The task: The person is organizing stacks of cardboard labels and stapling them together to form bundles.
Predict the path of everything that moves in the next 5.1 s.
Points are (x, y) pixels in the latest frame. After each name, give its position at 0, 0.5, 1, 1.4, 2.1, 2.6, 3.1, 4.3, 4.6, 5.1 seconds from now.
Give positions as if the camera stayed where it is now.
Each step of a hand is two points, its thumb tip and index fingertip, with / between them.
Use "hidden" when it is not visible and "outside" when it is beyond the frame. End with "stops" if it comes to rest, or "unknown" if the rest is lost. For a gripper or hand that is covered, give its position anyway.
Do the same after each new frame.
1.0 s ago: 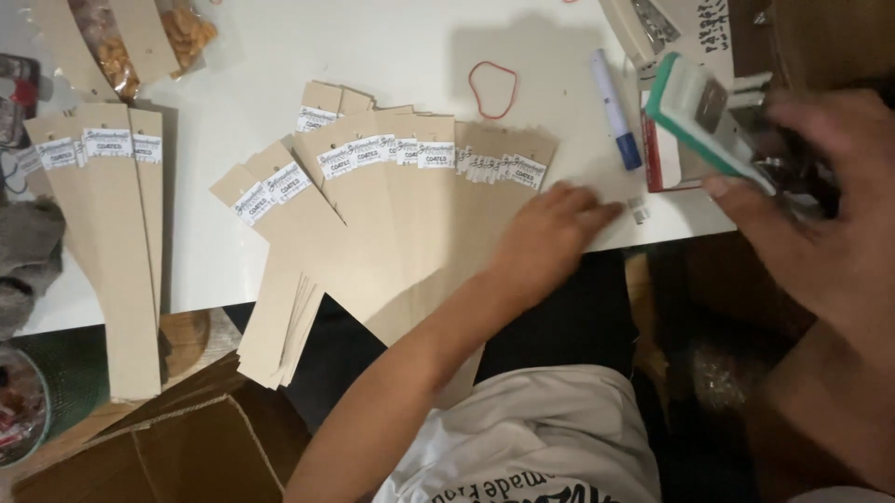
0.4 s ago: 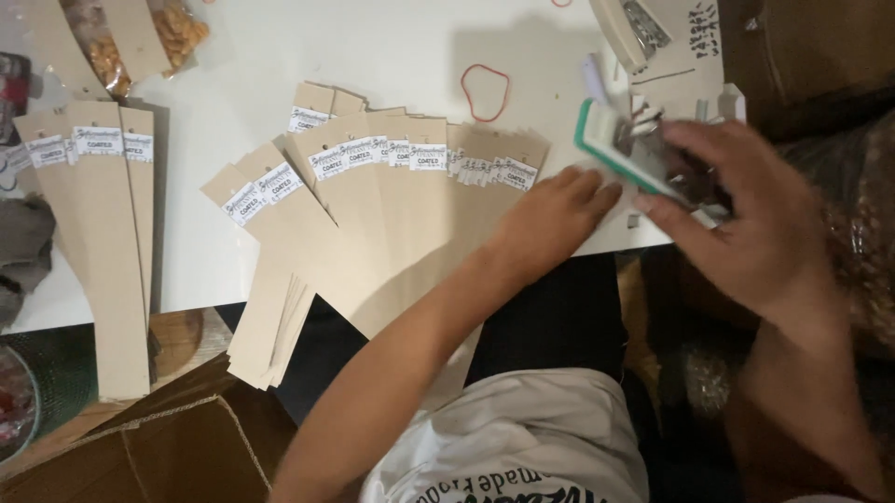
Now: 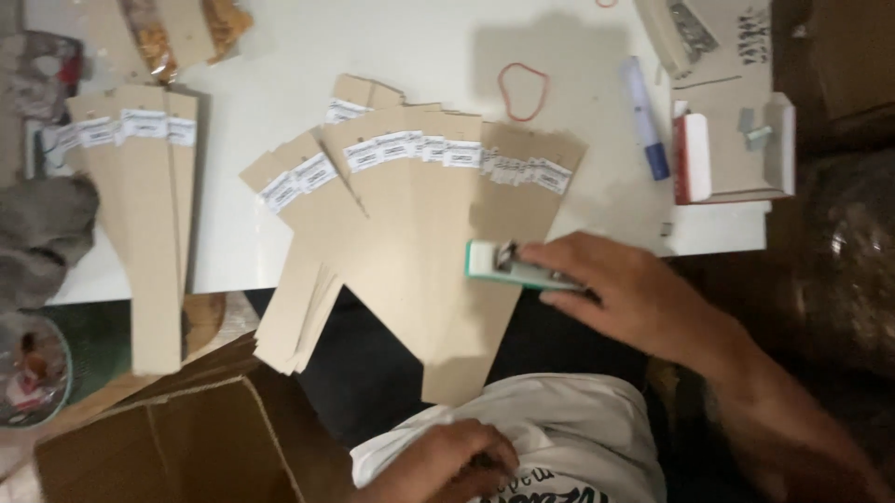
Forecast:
green and white stapler: (520, 267) (488, 293) (469, 286) (451, 284) (447, 281) (489, 278) (567, 186) (504, 231) (498, 248) (483, 268)
small strip of staples: (666, 229) (666, 229) (666, 229) (666, 229) (666, 229) hidden hidden hidden hidden (453, 270)
left hand: (507, 473)/(512, 468) outside/(517, 468) (445, 393)/(447, 386) (418, 308)/(415, 277) (426, 292)/(415, 264) (398, 229)/(419, 213) (645, 239)/(683, 219) (451, 305)/(463, 302) (427, 283)/(427, 253) (471, 280)/(477, 260)
right hand: (549, 299)/(525, 249) (532, 289)/(483, 295) (509, 287)/(465, 285) (506, 273)/(490, 287) (505, 269)/(486, 282) (552, 269)/(539, 291) (597, 217)/(609, 189) (533, 257)/(529, 236) (533, 267)/(535, 247) (521, 272)/(531, 271)

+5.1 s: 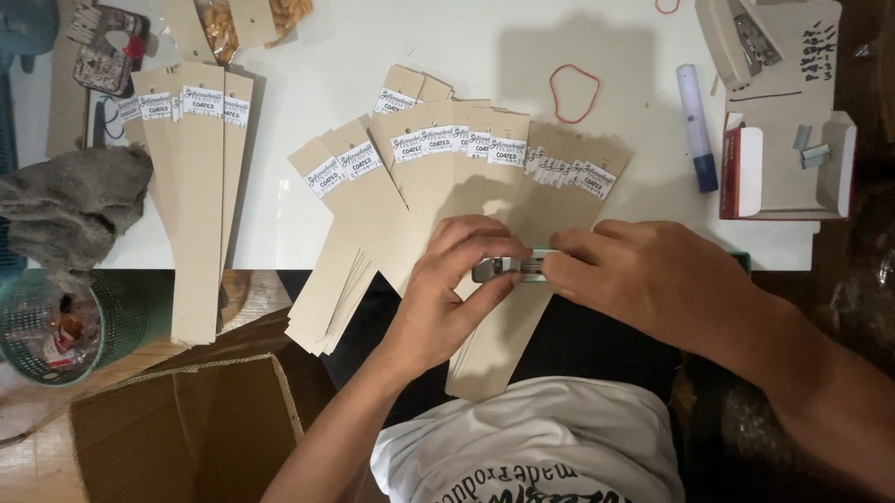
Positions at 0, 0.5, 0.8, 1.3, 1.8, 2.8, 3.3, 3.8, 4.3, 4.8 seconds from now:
green and white stapler: (529, 265) (524, 270) (521, 268) (520, 264) (524, 264) (519, 269) (520, 270) (514, 268) (523, 259) (522, 244)
left hand: (518, 276)/(525, 256) (521, 283)/(526, 266) (511, 278)/(516, 255) (509, 277)/(520, 252) (515, 278)/(527, 257) (508, 281)/(525, 269) (510, 278)/(519, 265) (496, 286)/(497, 257) (485, 279)/(479, 258) (545, 347)/(564, 340)
right hand: (565, 273)/(576, 272) (573, 265)/(570, 275) (570, 265)/(569, 276) (568, 262)/(567, 270) (580, 263)/(564, 269) (548, 286)/(564, 277) (547, 290)/(562, 278) (543, 289)/(560, 278) (542, 289)/(525, 228) (537, 242)/(513, 240)

